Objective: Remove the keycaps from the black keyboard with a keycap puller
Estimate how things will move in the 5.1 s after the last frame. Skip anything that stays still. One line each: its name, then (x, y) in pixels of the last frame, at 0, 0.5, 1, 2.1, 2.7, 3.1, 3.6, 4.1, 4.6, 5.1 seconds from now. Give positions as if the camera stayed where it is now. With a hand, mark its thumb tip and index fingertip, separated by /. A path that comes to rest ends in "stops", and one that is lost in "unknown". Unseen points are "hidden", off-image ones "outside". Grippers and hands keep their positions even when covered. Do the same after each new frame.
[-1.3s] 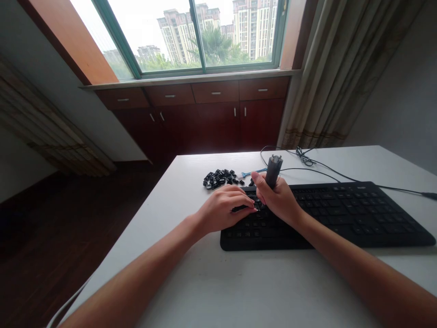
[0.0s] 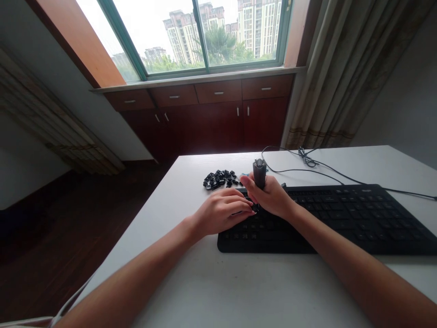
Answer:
dark grey keycap puller: (259, 181) (259, 188) (252, 185) (266, 178) (276, 173) (275, 173) (275, 172) (277, 166) (266, 168) (265, 168)
left hand: (251, 214)/(253, 212) (256, 219)/(251, 218) (256, 221)/(262, 220) (251, 218)/(266, 214) (228, 184)/(231, 178) (227, 185)/(229, 179) (228, 186)/(228, 184) (254, 205)/(257, 200) stops
right hand: (243, 179)/(255, 196) (241, 188)/(253, 196) (235, 183)/(254, 198) (250, 173)/(260, 192) (263, 161)/(266, 188) (261, 161)/(265, 188) (260, 162)/(265, 188) (262, 158)/(267, 182) (252, 163)/(261, 183) (252, 162)/(260, 184)

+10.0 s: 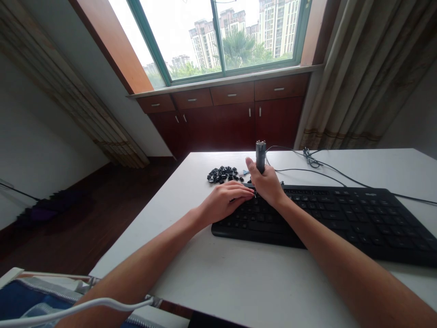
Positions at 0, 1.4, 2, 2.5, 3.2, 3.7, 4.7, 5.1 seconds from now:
dark grey keycap puller: (260, 166) (268, 165) (263, 166) (260, 168) (256, 176) (257, 172) (257, 175) (260, 172)
right hand: (246, 160)/(256, 180) (254, 156)/(259, 180) (249, 159)/(257, 180) (245, 163)/(255, 181) (239, 172)/(251, 184) (241, 168)/(250, 187) (240, 171)/(253, 187) (243, 166)/(253, 187)

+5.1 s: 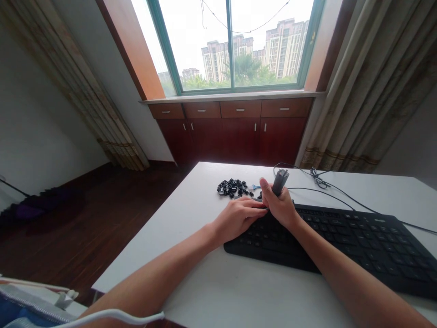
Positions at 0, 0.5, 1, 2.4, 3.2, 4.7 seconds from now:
dark grey keycap puller: (276, 190) (279, 188) (284, 186) (284, 187) (297, 186) (292, 188)
black keyboard: (328, 242) (328, 242) (328, 242) (328, 242) (328, 242) (311, 240)
black keycap: hidden (265, 211) (238, 188) hidden hidden hidden
left hand: (262, 214)/(271, 216) (263, 216)/(269, 209) (239, 190)/(241, 184) (208, 171)/(220, 172) (257, 258)/(266, 212) (243, 262)/(257, 199)
right hand: (260, 182)/(268, 203) (265, 178)/(271, 201) (270, 175)/(275, 199) (268, 178)/(277, 200) (277, 179)/(289, 202) (272, 184)/(282, 207)

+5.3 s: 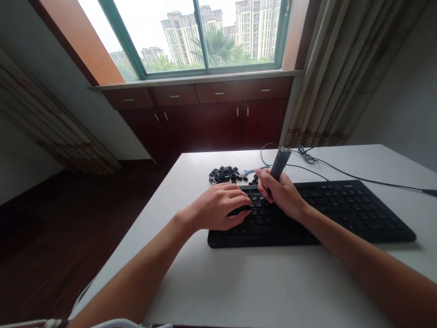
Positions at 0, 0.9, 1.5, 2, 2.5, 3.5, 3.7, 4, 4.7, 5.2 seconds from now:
dark grey keycap puller: (276, 172) (269, 175) (261, 177) (247, 174) (254, 180) (257, 180) (257, 180) (258, 180) (258, 180) (265, 168)
left hand: (249, 213)/(254, 207) (249, 210)/(252, 209) (249, 208)/(254, 208) (246, 210)/(253, 205) (247, 216)/(244, 218) (256, 213)/(261, 214) (259, 215)/(259, 214) (256, 214)/(261, 214) (254, 214)/(262, 213) (252, 212)/(260, 204)
right hand: (256, 170)/(267, 189) (252, 174)/(262, 194) (247, 177)/(259, 193) (233, 177)/(249, 192) (236, 178)/(250, 192) (238, 177)/(255, 193) (238, 177)/(256, 192) (239, 177)/(257, 192) (240, 176)/(255, 194) (250, 159)/(259, 186)

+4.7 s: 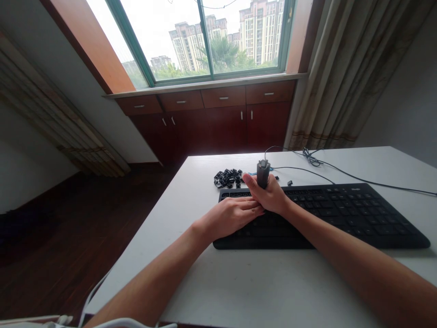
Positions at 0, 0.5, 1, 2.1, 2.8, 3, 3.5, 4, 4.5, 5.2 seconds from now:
dark grey keycap puller: (262, 182) (269, 170) (276, 170) (275, 170) (281, 164) (283, 163) (276, 170) (273, 172) (263, 172) (263, 179)
black keycap: hidden hidden (253, 206) (220, 176) hidden hidden hidden hidden hidden hidden
left hand: (258, 216)/(266, 215) (257, 214)/(264, 206) (249, 213)/(255, 205) (223, 173)/(223, 172) (245, 190)/(249, 185) (251, 199)/(255, 192) (249, 198)/(255, 193) (255, 204)/(261, 200) (258, 203)/(261, 200) (261, 211)/(268, 212)
right hand: (244, 178)/(259, 196) (253, 162)/(263, 189) (261, 158)/(267, 186) (258, 161)/(264, 187) (263, 157)/(270, 182) (264, 159)/(274, 179) (257, 167)/(267, 186) (256, 168)/(267, 188) (249, 171)/(260, 186) (246, 176)/(261, 189)

